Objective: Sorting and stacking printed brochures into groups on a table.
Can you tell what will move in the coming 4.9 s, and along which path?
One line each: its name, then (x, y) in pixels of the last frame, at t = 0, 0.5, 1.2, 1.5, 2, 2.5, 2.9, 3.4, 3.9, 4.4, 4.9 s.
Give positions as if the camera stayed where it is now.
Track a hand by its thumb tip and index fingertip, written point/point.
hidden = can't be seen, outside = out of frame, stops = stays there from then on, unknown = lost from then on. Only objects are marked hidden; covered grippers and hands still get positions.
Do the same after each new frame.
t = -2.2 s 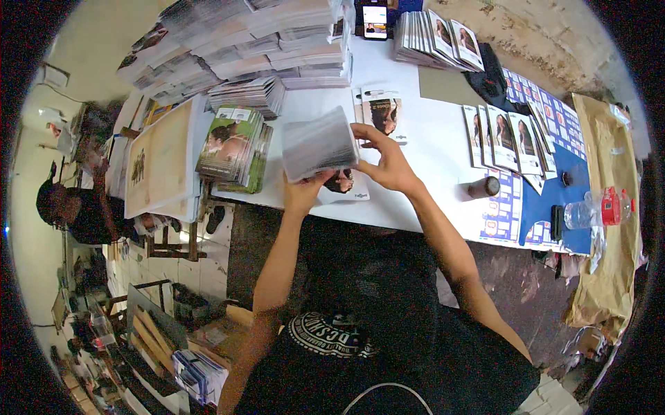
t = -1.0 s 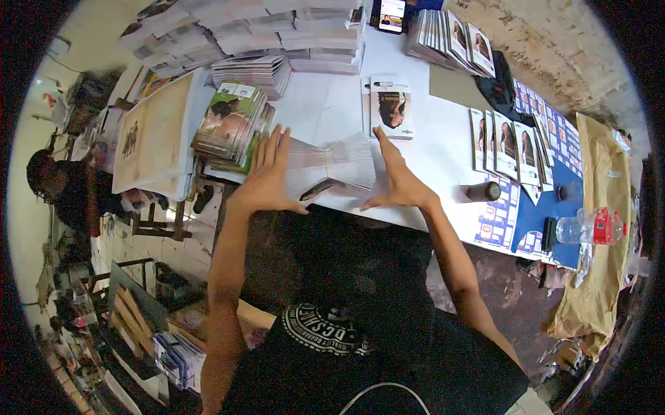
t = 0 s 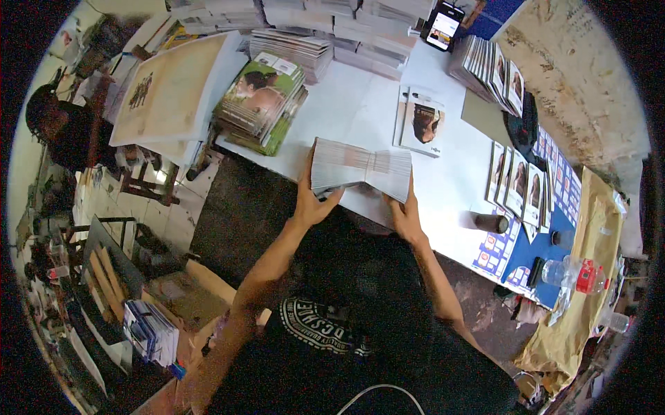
banded bundle of brochures: (362, 170) (360, 172) (366, 171) (365, 174) (377, 175) (372, 184) (500, 182) (592, 172) (569, 177) (575, 180) (577, 172)
left hand: (342, 186)/(317, 146) (340, 188)/(315, 143) (342, 157)/(328, 163) (338, 144)/(309, 123) (361, 171)/(344, 134) (337, 175)/(329, 157) (367, 110)/(366, 95) (355, 160)/(344, 142) (356, 166)/(345, 149) (359, 166)/(352, 147) (460, 143)/(441, 129)
right hand: (390, 203)/(405, 166) (387, 198)/(405, 162) (397, 156)/(396, 167) (388, 160)/(396, 177) (388, 165)/(398, 182) (398, 181)/(405, 181) (513, 192)/(507, 189) (594, 187)/(588, 187) (570, 190)/(566, 190) (580, 199)/(575, 207) (546, 176)/(547, 176)

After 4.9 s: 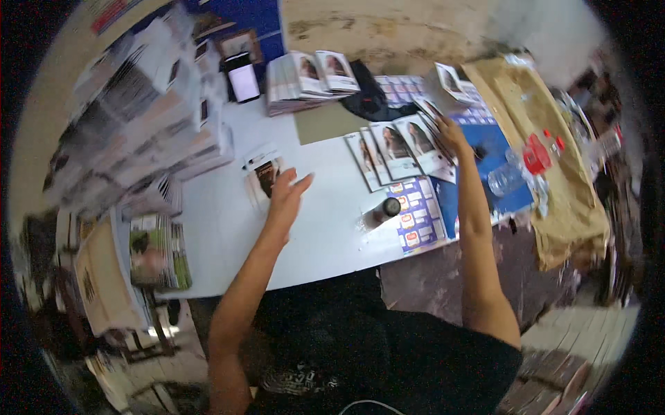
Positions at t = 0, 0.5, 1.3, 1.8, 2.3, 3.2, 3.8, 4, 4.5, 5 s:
thin stack of white brochures: (266, 176) (283, 178) (316, 88) (314, 93) (308, 92) (298, 119) (266, 216) (266, 219) (274, 220) (273, 214)
thick stack of white brochures: (296, 80) (296, 80) (296, 80) (299, 83) (295, 86) (292, 116) (260, 212) (259, 217) (268, 218) (268, 211)
medium stack of white brochures: (337, 72) (337, 72) (348, 76) (341, 77) (339, 76) (332, 83) (333, 78) (328, 83) (341, 86) (283, 108)
left hand: (308, 174)/(294, 170) (281, 171)/(245, 170) (316, 83)/(288, 65) (314, 83)/(298, 82) (303, 83)/(300, 86) (288, 114)/(282, 115) (257, 211)/(248, 209) (257, 219)/(241, 216) (262, 218)/(244, 216) (264, 212)/(243, 211)
right hand: (436, 116)/(440, 114) (409, 92)/(410, 84) (355, 84)/(363, 73) (343, 88)/(349, 75) (344, 87)/(350, 77) (343, 91)/(348, 80) (321, 95)/(325, 65) (311, 100)/(307, 68) (325, 88)/(330, 64) (298, 113)/(298, 100)

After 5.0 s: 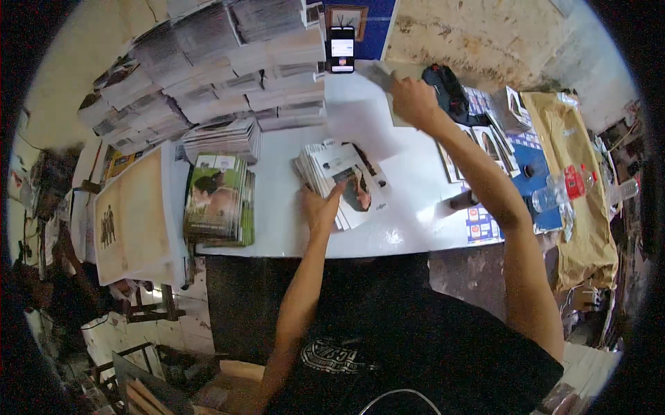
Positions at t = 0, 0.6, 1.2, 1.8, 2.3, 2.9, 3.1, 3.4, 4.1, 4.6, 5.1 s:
thick stack of white brochures: (341, 184) (331, 184) (344, 190) (362, 178) (359, 177) (358, 180) (370, 186) (376, 184) (351, 184) (352, 190) (345, 189)
medium stack of white brochures: (384, 88) (362, 179) (360, 196) hidden hidden hidden hidden hidden hidden hidden hidden
left hand: (341, 184)/(312, 180) (343, 174)/(326, 175) (343, 183)/(317, 166) (373, 210)/(327, 165) (360, 207)/(329, 174) (344, 195)/(328, 162) (368, 213)/(352, 159) (369, 213)/(354, 151) (354, 226)/(330, 181) (368, 233)/(319, 193) (344, 249)/(319, 188)
right hand: (400, 96)/(399, 84) (358, 187)/(365, 171) (367, 170)/(362, 160) (384, 204)/(381, 162) (381, 193)/(374, 168) (385, 193)/(387, 167) (412, 197)/(449, 158) (388, 230)/(391, 177) (377, 217)/(375, 158) (371, 234)/(365, 201) (366, 224)/(362, 181)

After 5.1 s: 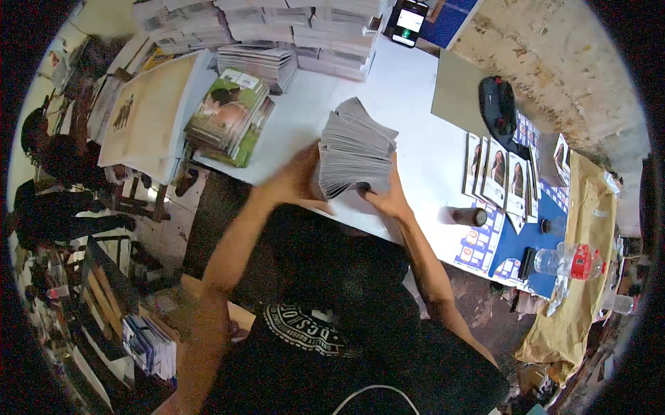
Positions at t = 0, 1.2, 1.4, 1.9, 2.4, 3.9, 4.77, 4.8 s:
thick stack of white brochures: (355, 148) (347, 163) (358, 162) (351, 158) (350, 177) (369, 171) (373, 184) (375, 183)
left hand: (329, 206)/(329, 136) (301, 155)/(330, 154) (176, 265)/(230, 277) (339, 194)/(331, 152) (345, 214)/(333, 162) (361, 219)/(340, 164) (354, 234)/(341, 159) (349, 240)/(341, 161)
right hand: (362, 192)/(376, 148) (357, 202)/(388, 153) (349, 215)/(389, 158) (354, 204)/(385, 164) (418, 196)/(409, 149) (424, 191)/(401, 152) (417, 197)/(388, 178) (417, 200)/(391, 177)

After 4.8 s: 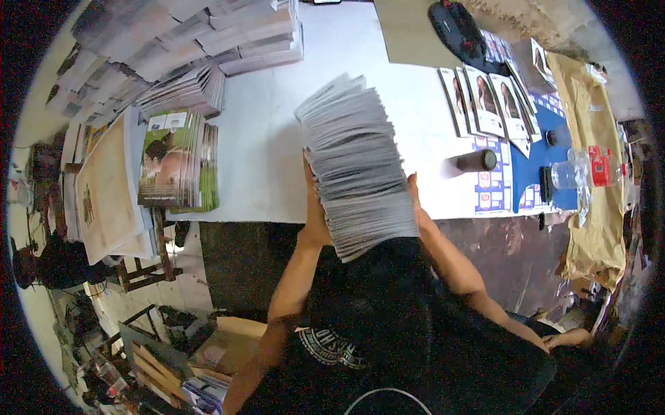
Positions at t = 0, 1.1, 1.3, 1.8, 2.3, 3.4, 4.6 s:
thick stack of white brochures: (359, 168) (336, 152) (319, 150) (303, 181) (320, 178) (336, 173) (330, 174)
left hand: (354, 243)/(310, 159) (333, 180)/(327, 175) (312, 139)/(305, 132) (299, 171)/(289, 171) (314, 166)/(302, 154) (339, 166)/(306, 138) (321, 169)/(291, 143)
right hand: (414, 169)/(373, 150) (359, 199)/(382, 131) (335, 151)/(352, 106) (317, 177)/(335, 159) (335, 178)/(336, 162) (349, 173)/(362, 171) (348, 158)/(358, 146)

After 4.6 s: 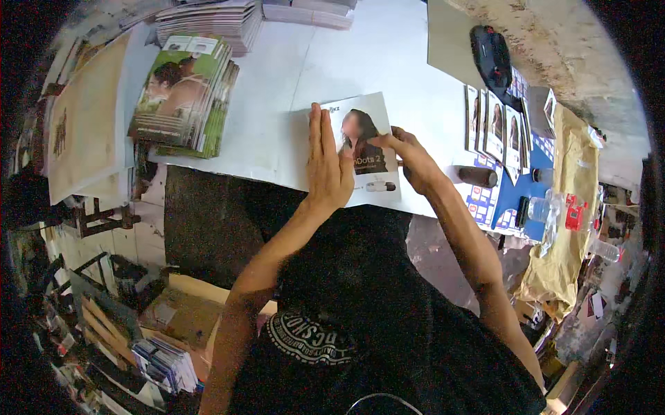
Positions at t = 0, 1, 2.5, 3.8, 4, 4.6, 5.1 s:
thick stack of white brochures: (355, 148) (353, 151) (307, 49) (326, 52) (357, 54) (354, 61) (315, 55)
small batch of white brochures: hidden hidden hidden (379, 137) (429, 124) (408, 122) (408, 82)
left hand: (349, 141)/(324, 107) (333, 136)/(300, 112) (291, 61)/(251, 45) (347, 144)/(346, 133) (400, 91)/(392, 61) (443, 64)/(436, 62) (344, 62)/(340, 22)
right hand: (375, 138)/(377, 129) (375, 146)/(386, 116) (324, 44)/(338, 45) (404, 136)/(411, 119) (443, 125)/(446, 119) (422, 114)/(427, 97) (429, 89)/(422, 79)

